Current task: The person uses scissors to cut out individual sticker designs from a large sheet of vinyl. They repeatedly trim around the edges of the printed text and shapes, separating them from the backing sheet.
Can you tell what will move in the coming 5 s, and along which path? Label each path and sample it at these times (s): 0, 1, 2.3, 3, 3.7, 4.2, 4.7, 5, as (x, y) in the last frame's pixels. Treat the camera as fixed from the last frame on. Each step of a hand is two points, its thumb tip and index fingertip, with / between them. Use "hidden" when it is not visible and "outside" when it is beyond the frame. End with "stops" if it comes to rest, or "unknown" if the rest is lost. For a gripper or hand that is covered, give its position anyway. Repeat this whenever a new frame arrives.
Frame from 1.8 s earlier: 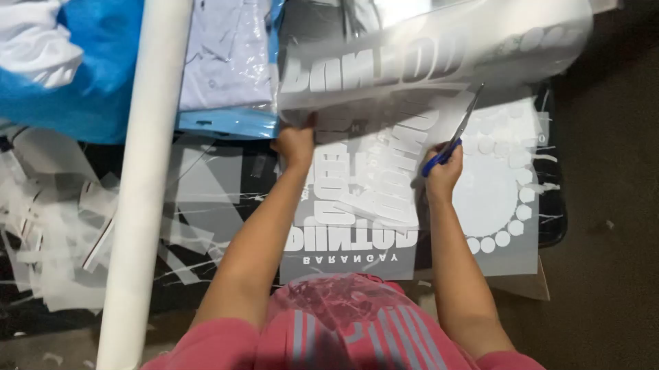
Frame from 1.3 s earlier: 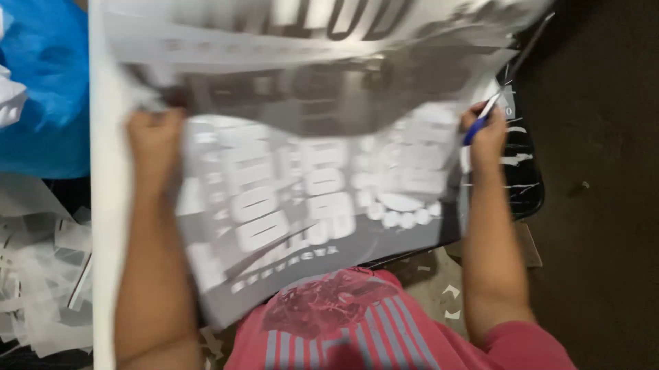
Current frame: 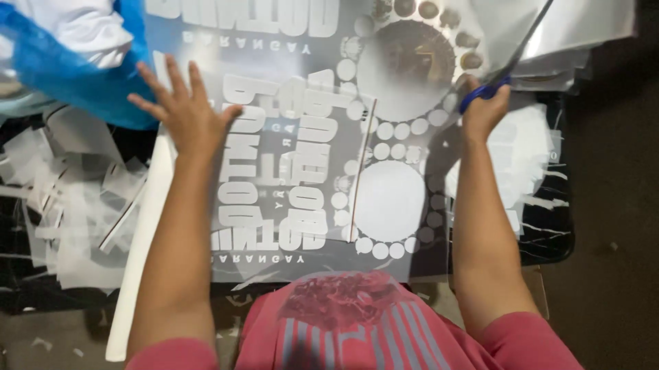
blue-handled scissors: (507, 70) (387, 97) (362, 88) (402, 155) (365, 198) (367, 186) (368, 178) (368, 175)
large printed vinyl sheet with text and circles: (335, 113) (325, 137) (315, 119) (315, 135) stops
small vinyl sheet with PUNTOD text: (283, 164) (255, 83) (255, 81) (275, 85) (281, 86) (286, 93) (289, 100) (286, 103)
left hand: (240, 107)/(193, 65) outside (235, 46)/(207, 17) (335, 150)/(337, 154) (342, 152)/(344, 148) (348, 162)/(351, 158) (349, 170)/(356, 171) (350, 172)/(352, 170)
right hand: (470, 78)/(488, 84) (360, 110)/(373, 97) (344, 104)/(350, 99) (382, 166)/(383, 179) (366, 215)/(362, 230) (367, 199)/(360, 217) (368, 193)/(361, 211) (362, 191)/(360, 207)

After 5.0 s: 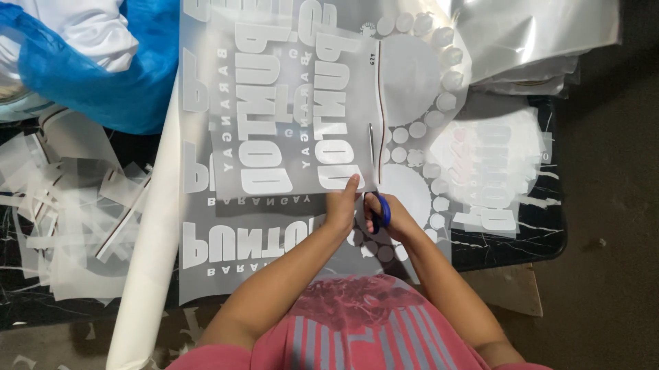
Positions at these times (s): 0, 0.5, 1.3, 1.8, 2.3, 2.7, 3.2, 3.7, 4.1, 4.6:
blue-handled scissors: (374, 179) (374, 172) (377, 148) (375, 140) (376, 119) (366, 136) (447, 111) (376, 227) (367, 206) (363, 198)
small vinyl sheet with PUNTOD text: (291, 108) (294, 122) (297, 138) (291, 137) (292, 140) (284, 130) (346, 101) (353, 90) (353, 96) (349, 101)
left hand: (355, 176)/(356, 174) (355, 190)/(359, 191) (353, 207)/(356, 211) (349, 209)/(351, 212) (348, 210)/(351, 212) (346, 199)/(349, 203) (336, 170)/(339, 168) (344, 158)/(340, 153) (342, 160)/(337, 152) (342, 168)/(339, 158)
right hand: (369, 194)/(365, 210) (369, 184)/(362, 199) (373, 162)/(364, 182) (372, 149)/(362, 172) (370, 126)/(362, 148) (354, 155)/(353, 160) (419, 128)/(424, 128) (386, 251)/(372, 258) (373, 217)/(362, 233) (368, 212)/(356, 229)

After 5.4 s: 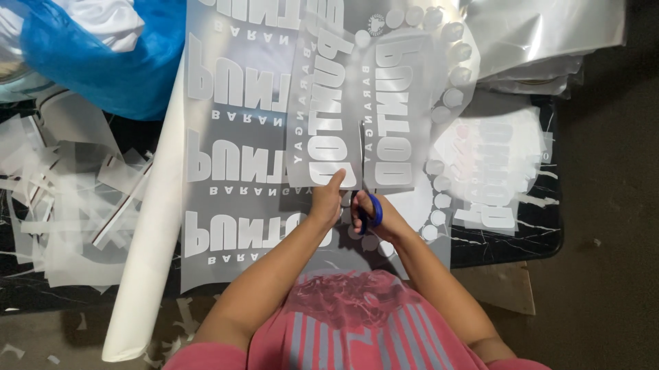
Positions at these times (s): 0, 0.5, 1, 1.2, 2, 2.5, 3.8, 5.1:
blue-handled scissors: (364, 177) (363, 167) (362, 157) (363, 152) (370, 128) (376, 110) (430, 120) (427, 86)
small vinyl sheet with PUNTOD text: (325, 105) (323, 112) (320, 121) (320, 122) (327, 128) (331, 132) (387, 150) (393, 160)
single PUNTOD vinyl label: (393, 111) (393, 111) (393, 111) (393, 111) (393, 111) (393, 111) (403, 144) (399, 157)
left hand: (341, 172)/(343, 167) (343, 176)/(351, 181) (341, 185)/(344, 183) (341, 190)/(342, 188) (342, 196)/(344, 195) (342, 202)/(345, 203) (352, 154)/(344, 137) (369, 158)/(365, 137)
right hand: (362, 190)/(352, 206) (362, 177)/(354, 198) (358, 168)/(347, 188) (359, 163)/(349, 183) (366, 137)/(352, 154) (372, 119)/(359, 138) (409, 139)/(418, 141) (436, 110)/(439, 97)

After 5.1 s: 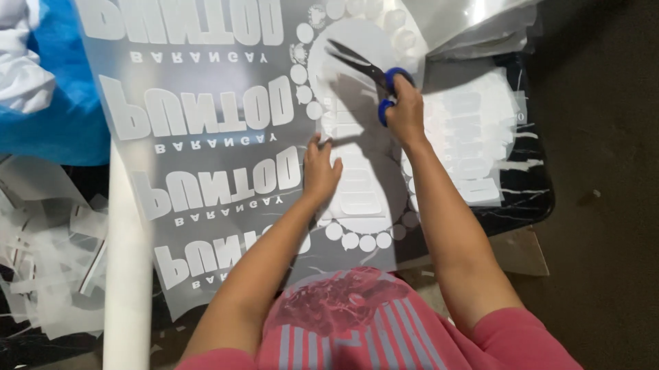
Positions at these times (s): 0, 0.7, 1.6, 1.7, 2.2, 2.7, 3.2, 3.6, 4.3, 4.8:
blue-handled scissors: (377, 76) (514, 142) (504, 126) (498, 127) (422, 106) (483, 102) (520, 89) (539, 82) (524, 14) outside
large printed vinyl sheet with text and circles: (283, 128) (283, 128) (283, 128) (283, 128) (297, 128) (315, 122) (337, 110) (344, 117) (342, 108) (312, 77)
small vinyl sheet with PUNTOD text: (358, 159) (440, 153) (478, 142) (466, 163) stops
single PUNTOD vinyl label: (362, 156) (433, 155) (470, 145) (471, 145) (471, 145) hidden hidden hidden hidden hidden
narrow vinyl strip with red line: hidden (370, 130) (370, 130) (370, 130) (347, 139) (106, 173) hidden hidden hidden hidden
left hand: (339, 160)/(330, 140) (399, 155)/(399, 156) (447, 191)/(456, 170) (425, 179)/(433, 161) (353, 177)/(352, 161) (124, 176)/(111, 157) (176, 176)/(172, 165) (200, 165)/(186, 160) (153, 128)/(167, 128) (43, 85)/outside
right hand: (393, 98)/(392, 85) (478, 165)/(479, 154) (483, 140)/(500, 138) (473, 141)/(487, 138) (395, 127)/(406, 123) (442, 114)/(451, 109) (491, 80)/(498, 66) (499, 78)/(508, 65) (484, 24)/(503, 7) outside

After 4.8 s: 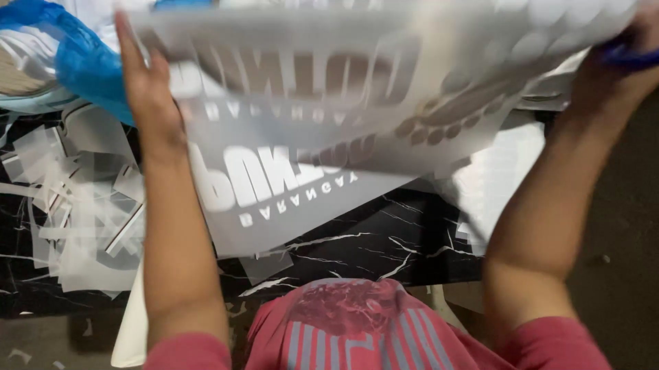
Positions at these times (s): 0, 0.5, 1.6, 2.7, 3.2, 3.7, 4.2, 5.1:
blue-handled scissors: (633, 51) (636, 7) hidden (559, 72) (582, 54) (566, 49) (448, 209) (391, 233)
large printed vinyl sheet with text and circles: (381, 98) (380, 82) hidden (393, 80) (402, 76) (393, 78) (379, 105) (374, 106)
left hand: (161, 53)/(128, 20) (162, 24)/outside unknown

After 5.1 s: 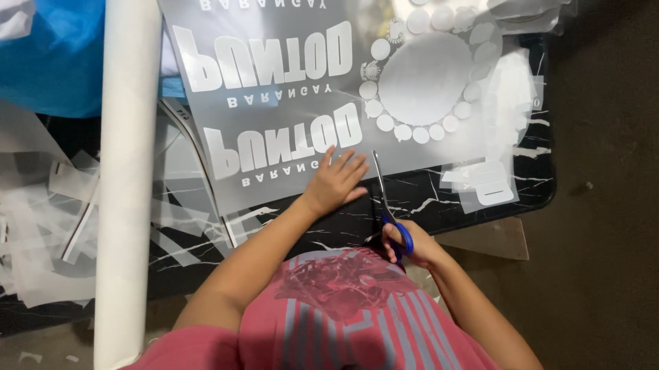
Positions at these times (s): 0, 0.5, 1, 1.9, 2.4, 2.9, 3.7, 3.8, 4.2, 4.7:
blue-handled scissors: (384, 203) (382, 195) (381, 186) (377, 172) (375, 162) (378, 152) (370, 139) (369, 138) (375, 133) (373, 133)
large printed vinyl sheet with text and circles: (350, 67) (356, 72) (359, 79) (360, 82) (359, 89) (364, 92) (360, 88) (360, 87) (363, 92) (356, 91)
left hand: (359, 182)/(365, 165) (364, 187)/(374, 171) (367, 199)/(375, 183) (364, 205)/(370, 194) (370, 218)/(373, 202) (363, 222)/(375, 210) (359, 227)/(377, 218) (357, 227)/(376, 217) (364, 241)/(382, 234) (362, 247)/(381, 243)
right hand: (388, 225)/(385, 240) (388, 213)/(379, 226) (383, 200)/(373, 215) (381, 184)/(369, 199) (381, 178)/(364, 191) (380, 167)/(367, 182) (373, 151)/(354, 164) (371, 153)/(357, 168) (377, 148)/(361, 165) (377, 149)/(367, 163)

